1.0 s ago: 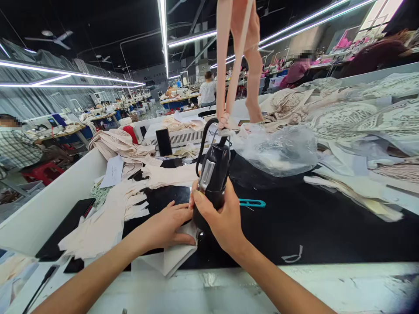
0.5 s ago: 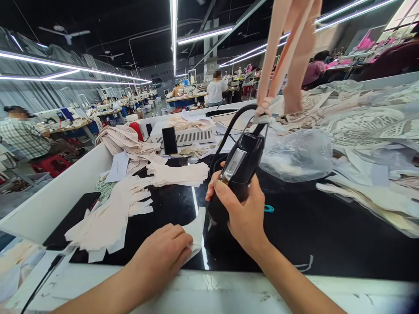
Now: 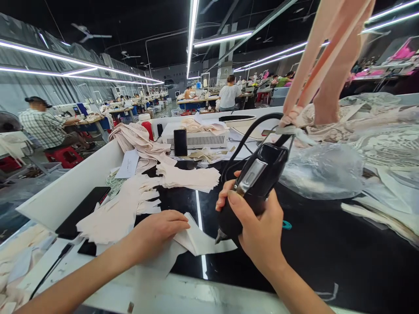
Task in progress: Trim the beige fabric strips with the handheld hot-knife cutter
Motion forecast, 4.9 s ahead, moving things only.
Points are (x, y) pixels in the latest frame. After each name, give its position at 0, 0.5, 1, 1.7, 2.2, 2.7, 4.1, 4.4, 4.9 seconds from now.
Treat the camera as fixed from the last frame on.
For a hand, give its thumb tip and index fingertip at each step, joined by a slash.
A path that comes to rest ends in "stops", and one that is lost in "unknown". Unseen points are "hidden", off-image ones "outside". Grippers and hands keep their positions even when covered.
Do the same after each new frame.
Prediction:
black handheld hot-knife cutter: (254, 188) (263, 193) (264, 190) (220, 167) (224, 168) (231, 170) (239, 183) (254, 181) (261, 187)
curved beige fabric piece: (191, 241) (193, 244) (194, 246) (198, 250) (199, 249) (199, 249) (196, 238) (198, 241) (179, 229)
left hand: (174, 227)/(190, 229) (185, 224)/(195, 226) (185, 230)/(195, 227) (187, 232)/(197, 230) (187, 234)/(197, 232) (188, 237)/(199, 235) (192, 246)/(203, 250) (193, 246)/(203, 247) (198, 248)/(206, 250)
right hand: (224, 187)/(232, 186) (231, 196)/(240, 185) (231, 190)/(242, 182) (198, 171)/(210, 167) (200, 173)/(213, 166) (206, 175)/(219, 167) (212, 187)/(223, 180) (223, 186)/(235, 177) (226, 192)/(242, 182)

